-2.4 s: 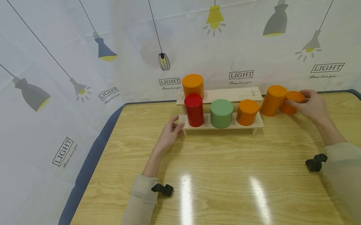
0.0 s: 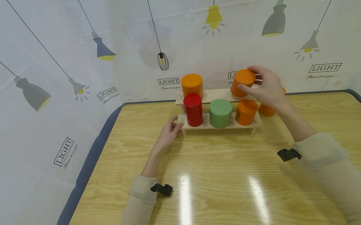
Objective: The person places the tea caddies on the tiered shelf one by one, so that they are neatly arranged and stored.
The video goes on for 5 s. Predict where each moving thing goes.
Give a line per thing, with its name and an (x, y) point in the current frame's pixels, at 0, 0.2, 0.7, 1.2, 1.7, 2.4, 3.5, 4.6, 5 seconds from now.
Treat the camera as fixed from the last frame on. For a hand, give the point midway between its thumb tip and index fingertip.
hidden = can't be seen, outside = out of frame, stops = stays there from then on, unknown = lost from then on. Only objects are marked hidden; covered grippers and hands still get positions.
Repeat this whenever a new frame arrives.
short orange tea caddy: (243, 83) (235, 85) (224, 87) (218, 87) stops
tall orange tea caddy: (269, 109) (269, 109) (269, 109) (269, 109) (269, 109) (269, 109) (269, 109) (272, 100) (276, 98)
right hand: (240, 79) (234, 81) (222, 83) (216, 83) (219, 81) (239, 78) (273, 86) (271, 93) (274, 90)

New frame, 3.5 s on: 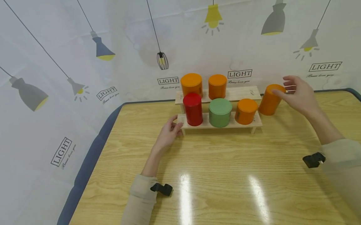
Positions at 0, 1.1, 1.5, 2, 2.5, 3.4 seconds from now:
tall orange tea caddy: (272, 99) (272, 100) (275, 97) (280, 85) (272, 77) (248, 79)
right hand: (273, 85) (271, 92) (274, 89) (280, 78) (272, 71) (246, 73)

